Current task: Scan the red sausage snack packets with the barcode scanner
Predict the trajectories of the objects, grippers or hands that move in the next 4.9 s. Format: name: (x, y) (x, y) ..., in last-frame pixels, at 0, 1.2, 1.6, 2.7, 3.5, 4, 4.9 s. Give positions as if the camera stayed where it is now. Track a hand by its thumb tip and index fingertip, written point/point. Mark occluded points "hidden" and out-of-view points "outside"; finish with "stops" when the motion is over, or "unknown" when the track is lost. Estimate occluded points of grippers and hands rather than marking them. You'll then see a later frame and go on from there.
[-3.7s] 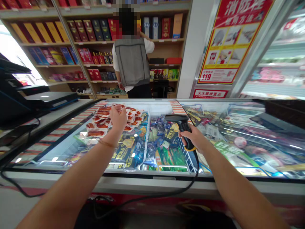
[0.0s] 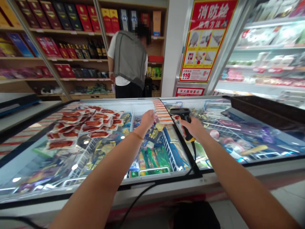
black and yellow barcode scanner: (184, 121) (159, 129) (161, 129) (155, 133) (211, 125) (211, 125) (184, 121)
red sausage snack packet: hidden (84, 118) (115, 117) hidden (183, 119) (184, 112) hidden
left hand: (153, 115)/(155, 113) (101, 116)/(101, 117) (119, 117)/(118, 112) unknown
right hand: (178, 121)/(183, 120) (152, 132)/(158, 132) (155, 130)/(160, 130) (150, 139)/(153, 137) (204, 125)/(208, 127) (204, 124)/(207, 126) (177, 121)/(181, 122)

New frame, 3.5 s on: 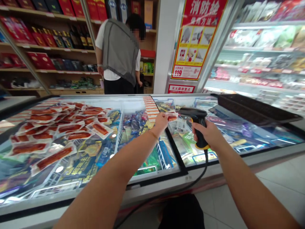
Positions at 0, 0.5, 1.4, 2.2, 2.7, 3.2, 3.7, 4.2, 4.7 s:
black and yellow barcode scanner: (198, 124) (198, 123) (171, 120) (145, 132) (144, 133) (143, 134) (143, 134) (143, 134) (139, 137)
red sausage snack packet: (171, 117) (172, 111) hidden (167, 111) stops
red sausage snack packet: (100, 129) (100, 129) (100, 129) (105, 131) (120, 134) (121, 139) (123, 143) (123, 134) (111, 116)
left hand: (168, 116)/(167, 118) (164, 111)/(165, 113) (140, 111)/(136, 108) (112, 133)/(101, 122) (123, 129)/(112, 125) (116, 133)/(115, 132) (116, 150)/(116, 141) (120, 139)/(119, 136) (110, 119)/(111, 121)
right hand: (190, 124)/(195, 126) (191, 123)/(194, 125) (164, 120)/(169, 121) (138, 134)/(144, 134) (137, 136)/(144, 135) (136, 137)/(143, 137) (136, 137)/(143, 137) (136, 137)/(143, 137) (133, 141)/(139, 140)

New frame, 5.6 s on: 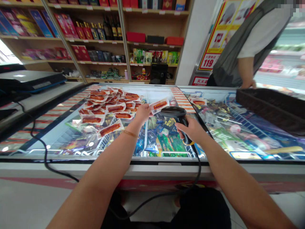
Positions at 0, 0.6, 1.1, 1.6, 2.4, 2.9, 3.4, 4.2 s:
black and yellow barcode scanner: (180, 121) (239, 114) (229, 111) (182, 107) (177, 118) (180, 116) (179, 117) (171, 121)
red sausage snack packet: (160, 105) (187, 107) (205, 108) stops
red sausage snack packet: hidden hidden hidden hidden (110, 103) (154, 106) (154, 112) (151, 104)
right hand: (175, 124)/(178, 125) (230, 113)/(233, 115) (220, 111)/(224, 113) (175, 107)/(179, 109) (170, 119)/(174, 120) (174, 116)/(177, 117) (172, 118)/(176, 119) (168, 127)/(172, 127)

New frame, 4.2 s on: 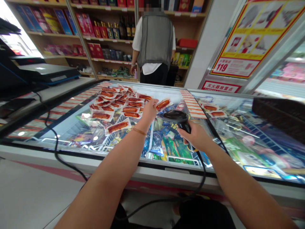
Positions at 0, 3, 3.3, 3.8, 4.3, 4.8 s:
black and yellow barcode scanner: (182, 124) (197, 124) (193, 126) (190, 126) (190, 126) (235, 130)
red sausage snack packet: (163, 104) (220, 112) (220, 112) (220, 112) (220, 112) hidden
red sausage snack packet: (118, 127) (171, 104) (169, 107) (170, 108) (185, 110) (202, 113)
left hand: (154, 105)/(159, 102) (169, 109)/(168, 109) (165, 110)/(168, 109) (164, 110)/(169, 109) unknown
right hand: (178, 130)/(182, 130) (190, 123)/(193, 126) (187, 126)/(190, 128) (185, 129)/(188, 131) (185, 130)/(188, 132) (226, 129)/(228, 131)

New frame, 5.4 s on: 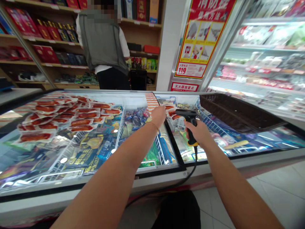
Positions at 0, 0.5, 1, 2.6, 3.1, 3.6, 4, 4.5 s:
black and yellow barcode scanner: (190, 123) (147, 117) (146, 124) (140, 126) (193, 126) (197, 125) (173, 122) (148, 126)
red sausage snack packet: hidden hidden (80, 103) (126, 111) (174, 122) (178, 118) (177, 119) (177, 120)
red sausage snack packet: (111, 111) (111, 111) (111, 111) (111, 111) (111, 111) (111, 111) (111, 111) (126, 118)
left hand: (165, 111)/(166, 110) (110, 112)/(109, 107) (94, 107)/(93, 105) (119, 112)/(122, 110) (167, 119)/(169, 119) (170, 116)/(171, 117) (141, 112)/(138, 105) (123, 117)/(125, 119)
right hand: (183, 123)/(187, 125) (140, 118)/(145, 120) (139, 123)/(144, 126) (135, 131)/(139, 131) (185, 126)/(189, 128) (190, 124)/(194, 126) (167, 121)/(171, 123) (141, 129)/(146, 129)

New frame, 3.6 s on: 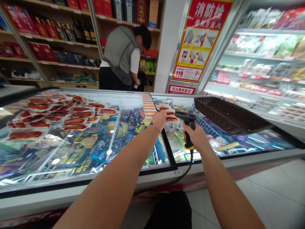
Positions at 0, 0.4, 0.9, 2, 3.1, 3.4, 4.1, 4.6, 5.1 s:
black and yellow barcode scanner: (188, 126) (166, 122) (141, 126) (137, 129) (178, 127) (191, 126) (140, 117) (138, 125) (137, 125)
red sausage snack packet: (108, 111) (108, 111) (119, 118) (122, 114) (157, 114) (159, 114) (165, 115) stops
left hand: (164, 117)/(166, 118) (135, 112)/(133, 105) (118, 117)/(119, 119) (119, 115)/(120, 115) (154, 117)/(152, 118) unknown
right hand: (181, 125)/(185, 127) (159, 122)/(163, 123) (134, 129)/(139, 129) (131, 133)/(137, 134) (171, 126)/(175, 128) (184, 125)/(188, 127) (133, 118)/(138, 120) (130, 126)/(136, 126) (131, 127)/(136, 128)

